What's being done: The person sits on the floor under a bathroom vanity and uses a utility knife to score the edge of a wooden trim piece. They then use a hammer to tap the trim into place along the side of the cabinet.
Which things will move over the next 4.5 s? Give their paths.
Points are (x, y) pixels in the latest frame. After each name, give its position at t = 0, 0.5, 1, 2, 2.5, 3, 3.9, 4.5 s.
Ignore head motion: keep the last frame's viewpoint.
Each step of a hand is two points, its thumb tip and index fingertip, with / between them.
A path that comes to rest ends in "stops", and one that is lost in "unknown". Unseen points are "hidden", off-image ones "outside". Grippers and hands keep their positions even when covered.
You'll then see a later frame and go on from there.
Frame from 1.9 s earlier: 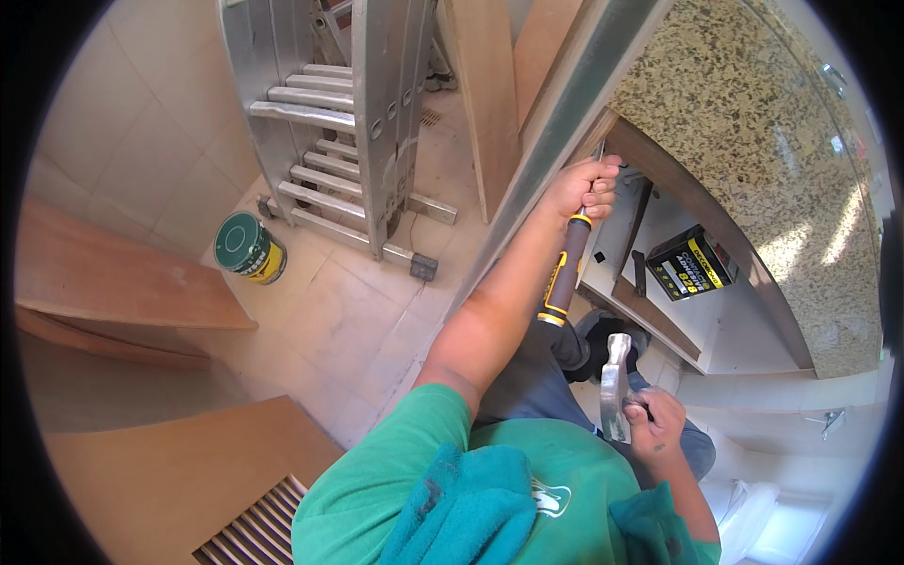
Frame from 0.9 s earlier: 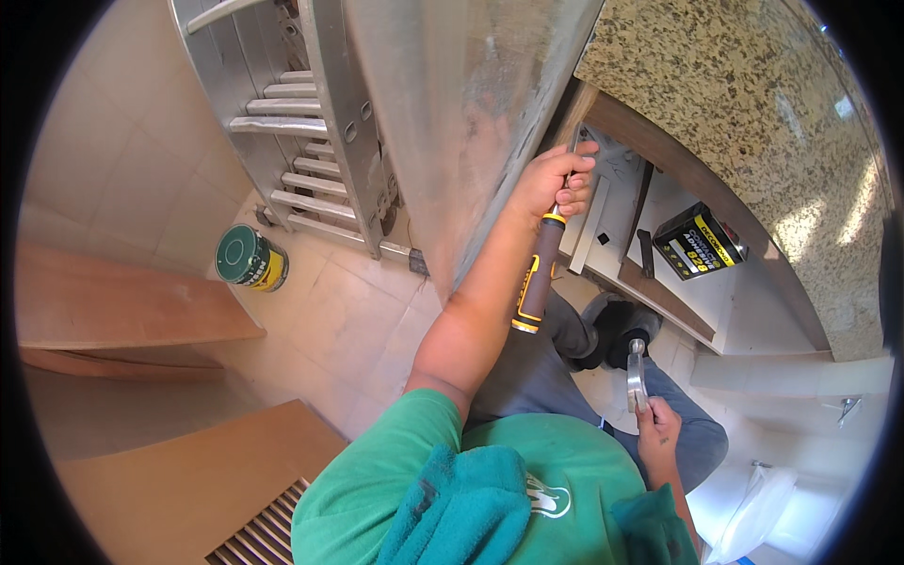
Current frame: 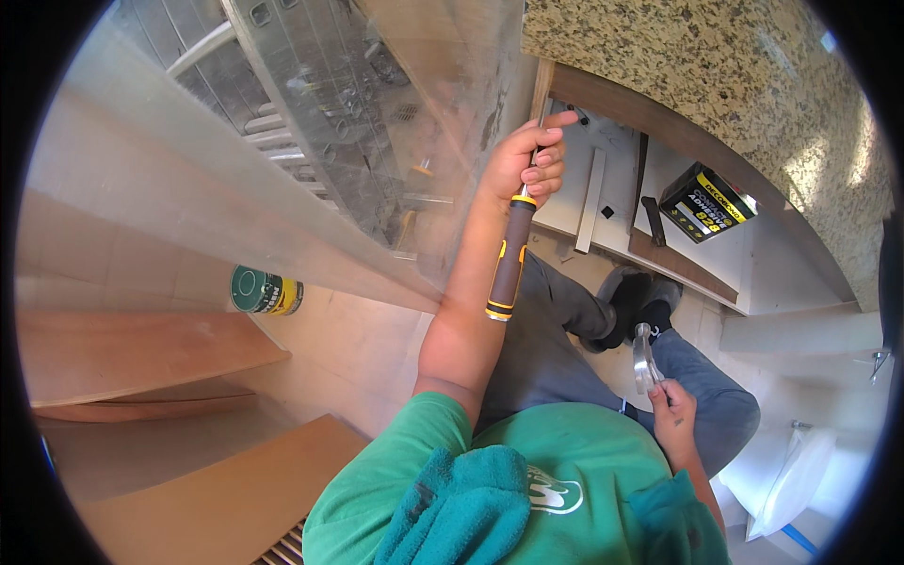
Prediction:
chisel with gray and yellow handle: (520, 219) (516, 219) (516, 217) (522, 211) (529, 207) (537, 204) (574, 205) (623, 199)
claw hammer with blue handle: (651, 377) (650, 376) (648, 380) (625, 381) (577, 399) (570, 400) (670, 367) (695, 370)
left hand: (550, 130)/(575, 119) (550, 130)/(575, 118) (547, 126)/(577, 119) (560, 111)/(575, 118) (564, 112)/(578, 116) (567, 111)/(574, 117) (580, 112)/(571, 127) (596, 117)/(588, 121)
right hand: (651, 387)/(655, 394) (650, 387)/(653, 394) (648, 388)/(651, 394) (621, 393)/(628, 387) (579, 405)/(597, 396) (571, 413)/(594, 400) (662, 378)/(662, 381) (689, 379)/(680, 393)

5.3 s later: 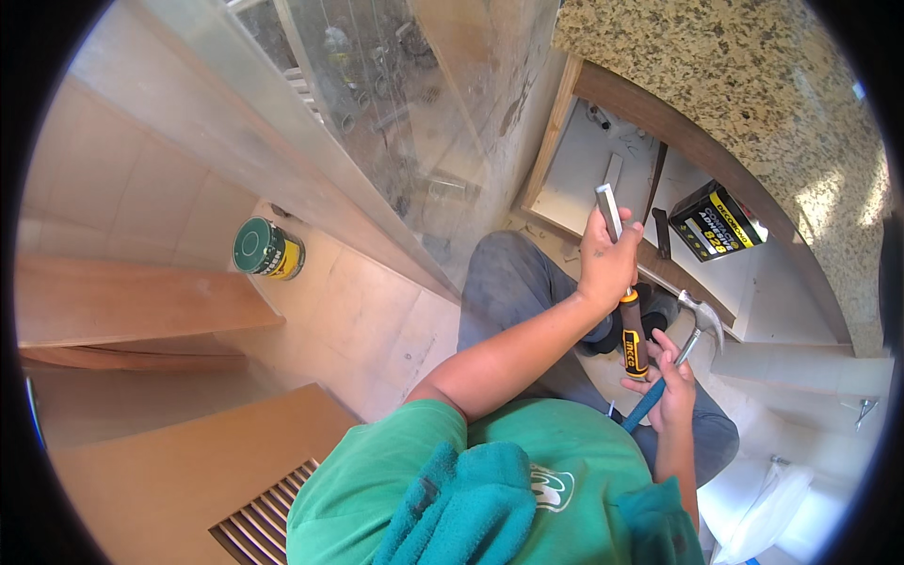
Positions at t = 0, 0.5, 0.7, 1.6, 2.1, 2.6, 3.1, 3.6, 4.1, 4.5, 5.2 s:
chisel with gray and yellow handle: (627, 292) (651, 314) (658, 318) (660, 319) (660, 319) (659, 319) (659, 318) (659, 320) (662, 322) (663, 323) (642, 239)
claw hammer with blue handle: (678, 362) (674, 362) (678, 370) (675, 370) (674, 370) (672, 370) (672, 370) (672, 371) (676, 373) (688, 377) (703, 321)
left hand: (637, 223)/(625, 213) (589, 179)/(584, 171) (555, 116)/(546, 105) (556, 94)/(547, 91) (557, 96)/(549, 91) (557, 93)/(548, 90) (555, 95)/(551, 92) (556, 90)/(548, 91) (566, 94)/(561, 97) (579, 136)/(578, 125) (607, 204)/(586, 166)
right hand: (668, 349)/(655, 333) (656, 366)/(646, 337) (661, 374)/(651, 348) (663, 370)/(653, 351) (662, 370)/(654, 351) (661, 370)/(653, 352) (661, 370)/(652, 351) (661, 370)/(653, 352) (665, 370)/(657, 353) (672, 377)/(663, 355) (668, 316)/(662, 275)

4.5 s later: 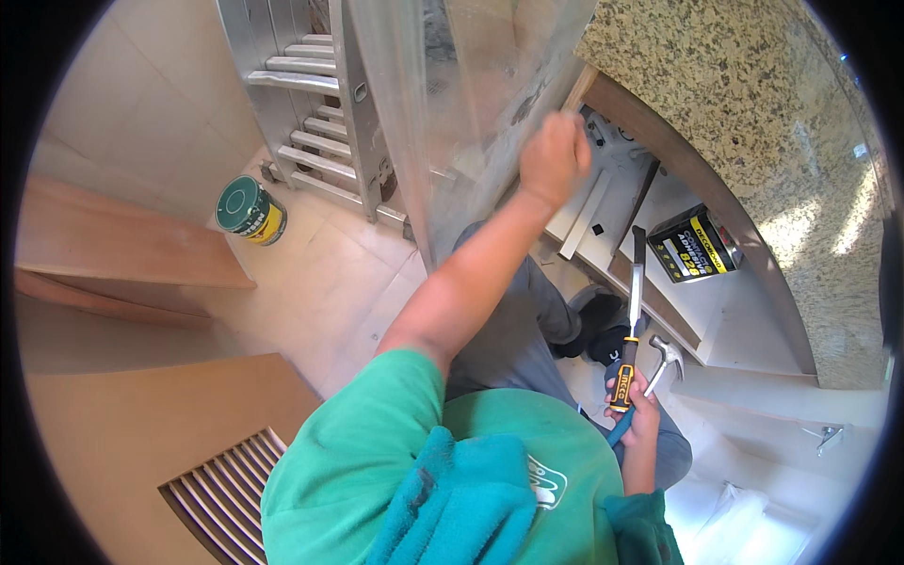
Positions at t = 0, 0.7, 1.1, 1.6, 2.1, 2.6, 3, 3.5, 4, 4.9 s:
chisel with gray and yellow handle: (633, 331) (628, 237) (621, 211) (625, 202) (638, 202) stops
claw hammer with blue handle: (653, 384) (678, 319) (669, 300) (678, 300) (692, 300) stops
left hand: (579, 141)/(580, 131) (598, 203)/(583, 168) (625, 161)/(594, 132) (628, 141)/(611, 116) (635, 147)/(614, 118) (634, 149)/(608, 122) (633, 146)/(615, 119) (629, 149)/(598, 123) stops
right hand: (638, 382)/(629, 362) (646, 309)/(641, 274) (644, 284)/(639, 250) (649, 280)/(650, 242) (662, 279)/(667, 246) (659, 278)/(666, 249) (658, 278)/(663, 247) stops

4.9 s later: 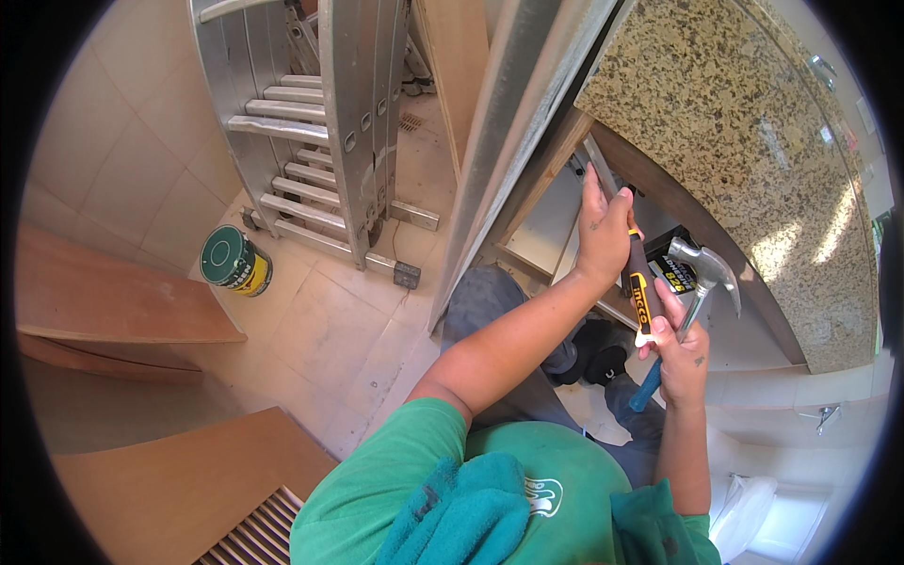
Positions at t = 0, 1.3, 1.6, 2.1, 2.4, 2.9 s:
left hand: (625, 191)/(591, 164) (602, 225)/(627, 176) (634, 230)/(620, 172) (638, 224)/(633, 171) (645, 235)/(633, 191) (640, 229)/(612, 216)

